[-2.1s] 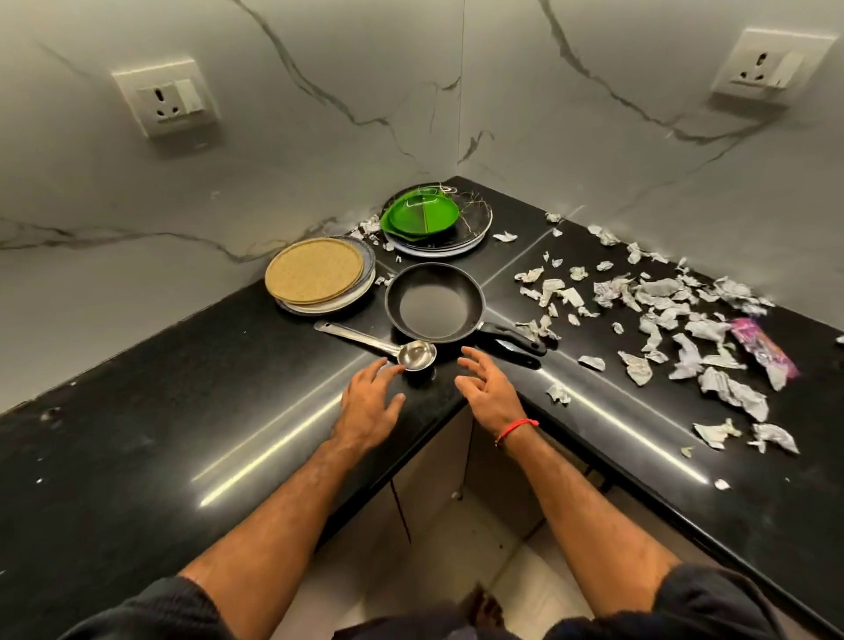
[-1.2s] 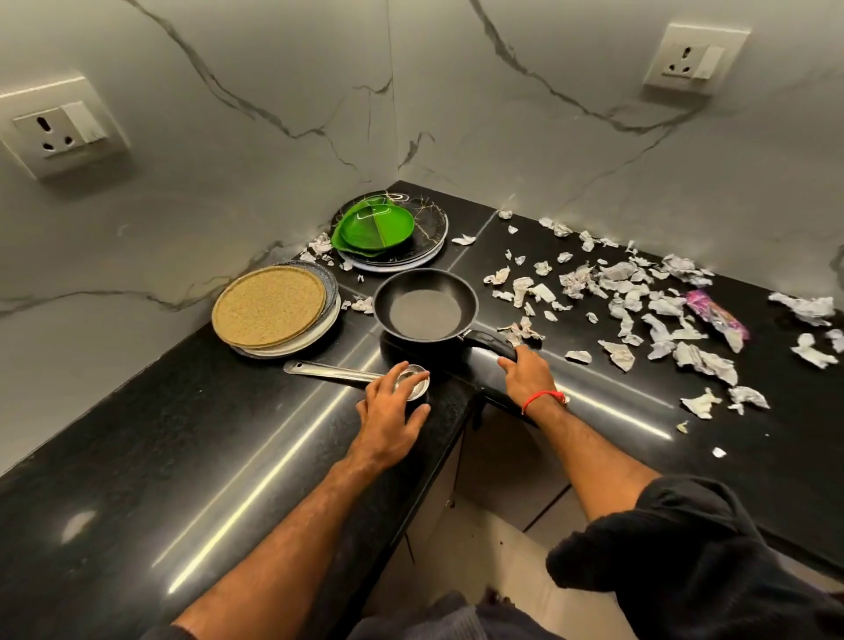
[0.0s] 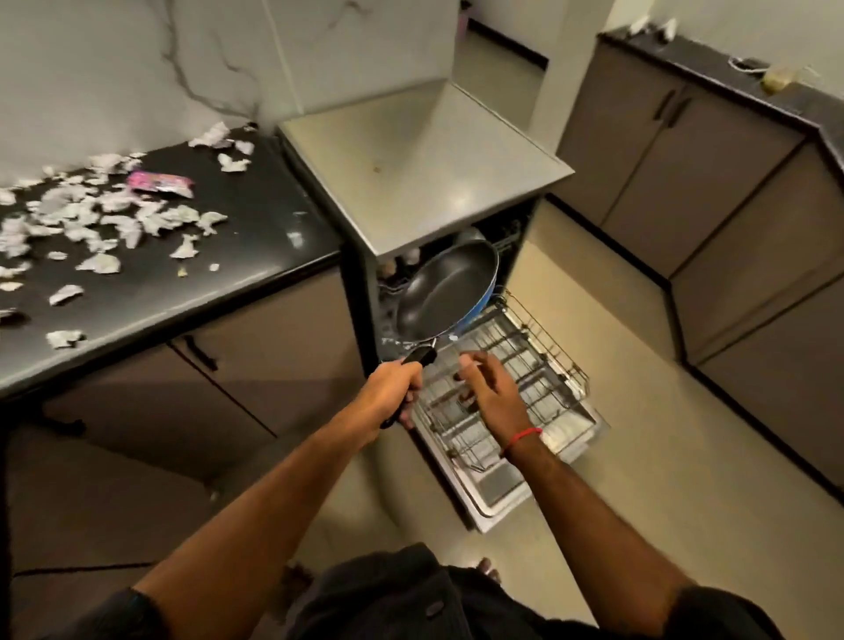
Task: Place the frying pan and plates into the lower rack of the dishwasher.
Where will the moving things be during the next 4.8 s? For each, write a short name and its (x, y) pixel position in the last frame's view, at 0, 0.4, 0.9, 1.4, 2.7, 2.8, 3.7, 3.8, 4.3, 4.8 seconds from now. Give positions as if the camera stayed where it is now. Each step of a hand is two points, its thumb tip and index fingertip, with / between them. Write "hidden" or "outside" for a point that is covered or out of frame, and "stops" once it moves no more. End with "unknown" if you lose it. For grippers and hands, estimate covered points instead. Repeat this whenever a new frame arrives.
blue and black frying pan: (447, 293) (575, 365) (601, 363) (580, 367) (547, 398) (542, 404) (540, 413) (540, 413) (534, 416) (526, 417)
left hand: (415, 384)/(414, 386) (518, 427)/(520, 427) (527, 413)/(539, 393) (518, 418)/(521, 399) (495, 447)/(505, 424) (494, 448)/(501, 424) (488, 476)/(488, 460) (491, 475)/(490, 459) (505, 468)/(503, 455) (505, 474)/(501, 463)
right hand: (461, 360)/(458, 360) (624, 342)/(596, 351) (620, 382)/(647, 363) (596, 386)/(616, 367) (546, 404)/(562, 391) (550, 411)/(561, 395) (548, 433)/(541, 416) (547, 427)/(535, 407) (541, 408)/(542, 407) (527, 415)/(522, 411)

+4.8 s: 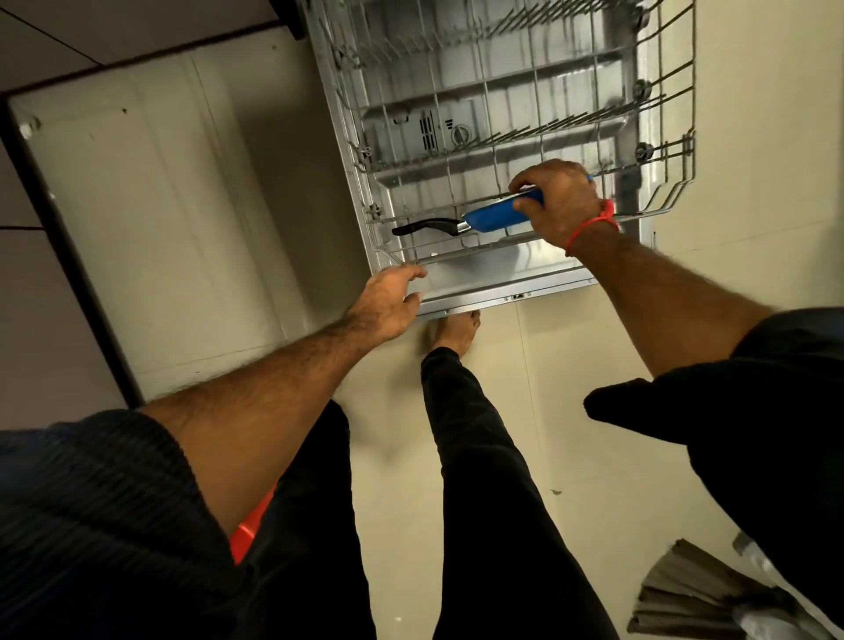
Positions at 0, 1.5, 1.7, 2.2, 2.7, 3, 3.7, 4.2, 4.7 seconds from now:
blue and black frying pan: (512, 211) hidden hidden hidden hidden hidden hidden hidden (533, 207)

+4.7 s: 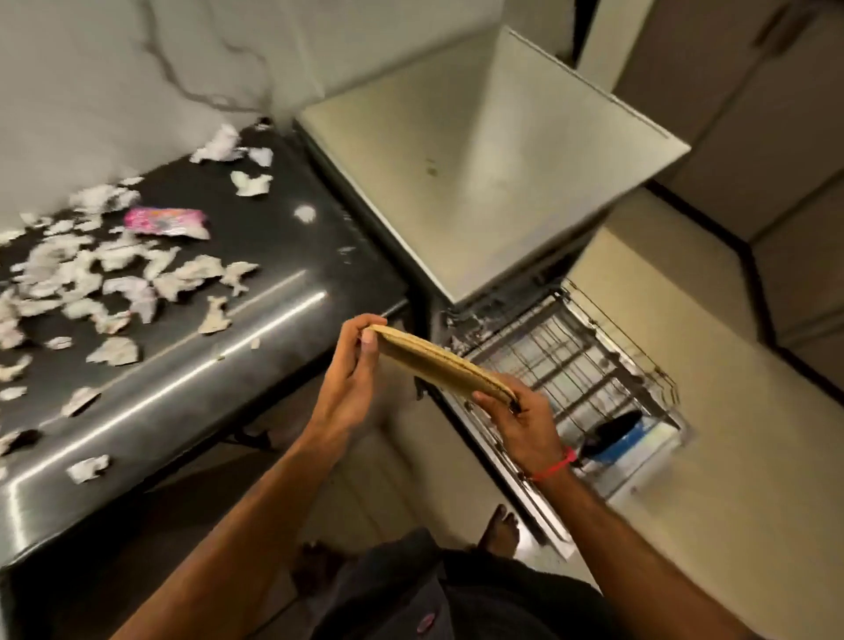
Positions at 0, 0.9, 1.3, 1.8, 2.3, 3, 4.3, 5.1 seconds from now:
tan speckled plate: (442, 366) (480, 386) stops
gray speckled plate: outside outside outside outside outside outside outside (346, 429)
left hand: (384, 329)/(394, 326) (464, 370)/(461, 368) (461, 359)/(454, 358) (450, 380)/(435, 371) (373, 427)/(364, 403) outside outside (274, 449)/(261, 440)
right hand: (482, 397)/(478, 384) (498, 415)/(491, 398) (490, 414)/(486, 394) (499, 435)/(502, 402) (412, 439)/(395, 412) outside outside (393, 442)/(392, 432)

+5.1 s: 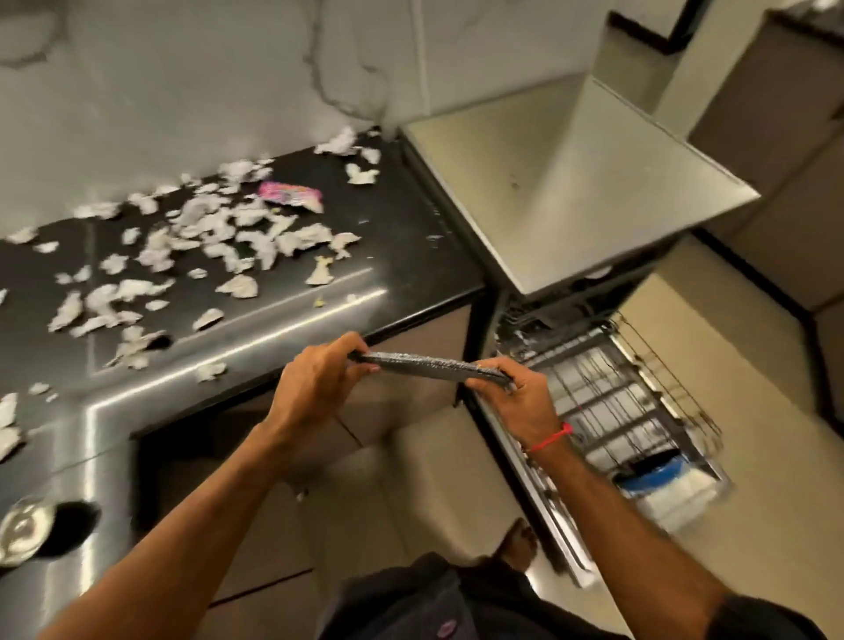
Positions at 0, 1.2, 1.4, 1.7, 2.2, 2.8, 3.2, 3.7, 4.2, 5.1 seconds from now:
gray speckled plate: (430, 367) (531, 389) stops
white plate: outside outside outside outside outside outside outside outside outside (488, 389)
left hand: (377, 365)/(366, 358) (508, 364)/(518, 366) (508, 362)/(518, 367) (507, 363)/(524, 361) (517, 378)/(522, 373) (297, 412)/(290, 380) outside outside outside (453, 368)/(445, 345)
right hand: (470, 382)/(472, 373) (543, 417)/(541, 401) (542, 415)/(541, 401) (549, 423)/(547, 407) (567, 407)/(556, 386) (375, 375)/(344, 365) (46, 492)/outside outside outside (549, 393)/(550, 370)

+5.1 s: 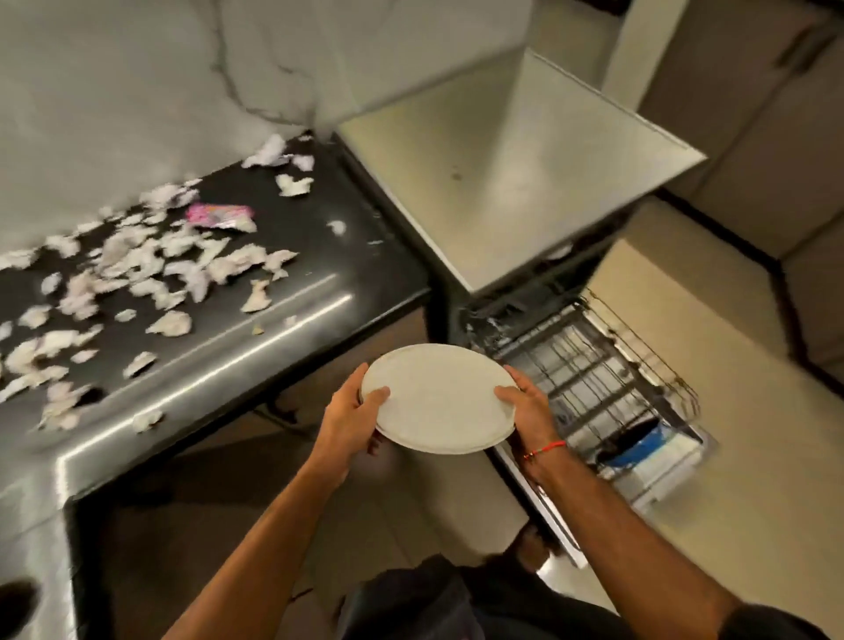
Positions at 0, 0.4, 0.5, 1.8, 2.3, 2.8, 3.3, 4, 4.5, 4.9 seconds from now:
white plate: (439, 399) (532, 380) (535, 373) (521, 369) stops
left hand: (393, 387)/(385, 362) (499, 357)/(488, 346) (501, 351)/(495, 341) (493, 344)/(495, 348) (479, 375)/(484, 374) (319, 412)/(329, 398) outside outside outside outside
right hand: (499, 396)/(500, 371) (571, 388)/(582, 376) (565, 383)/(577, 378) (537, 397)/(543, 393) (528, 399)/(517, 392) (375, 392)/(364, 392) (33, 547)/(16, 556) outside outside outside

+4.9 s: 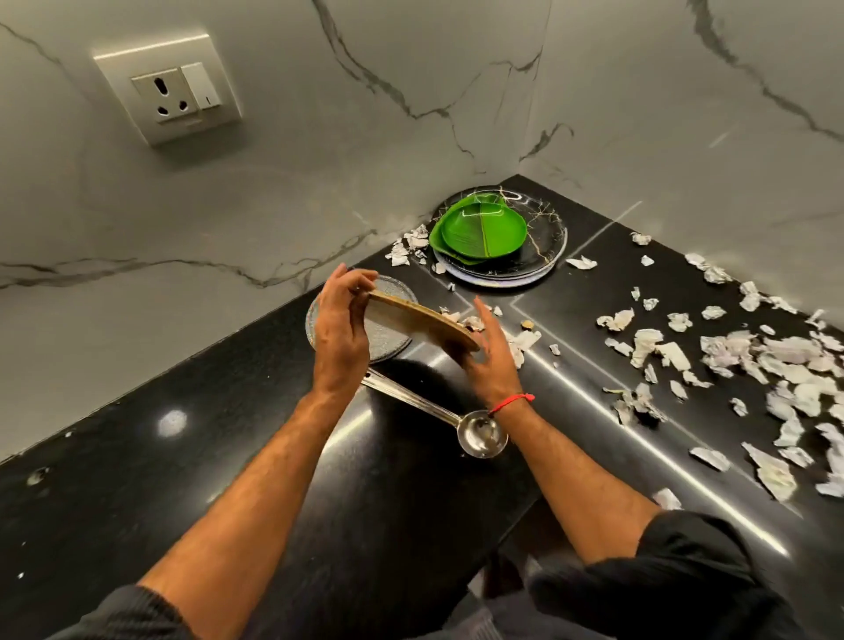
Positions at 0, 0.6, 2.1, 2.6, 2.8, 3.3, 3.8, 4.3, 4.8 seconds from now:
tan speckled plate: (418, 321) (723, 524) outside outside outside outside outside outside hidden
left hand: (363, 300)/(372, 283) (655, 450)/(654, 424) outside outside outside outside outside outside (556, 572)/(572, 575)
right hand: (444, 342)/(466, 304) (791, 615)/(813, 615) outside outside outside outside outside outside outside

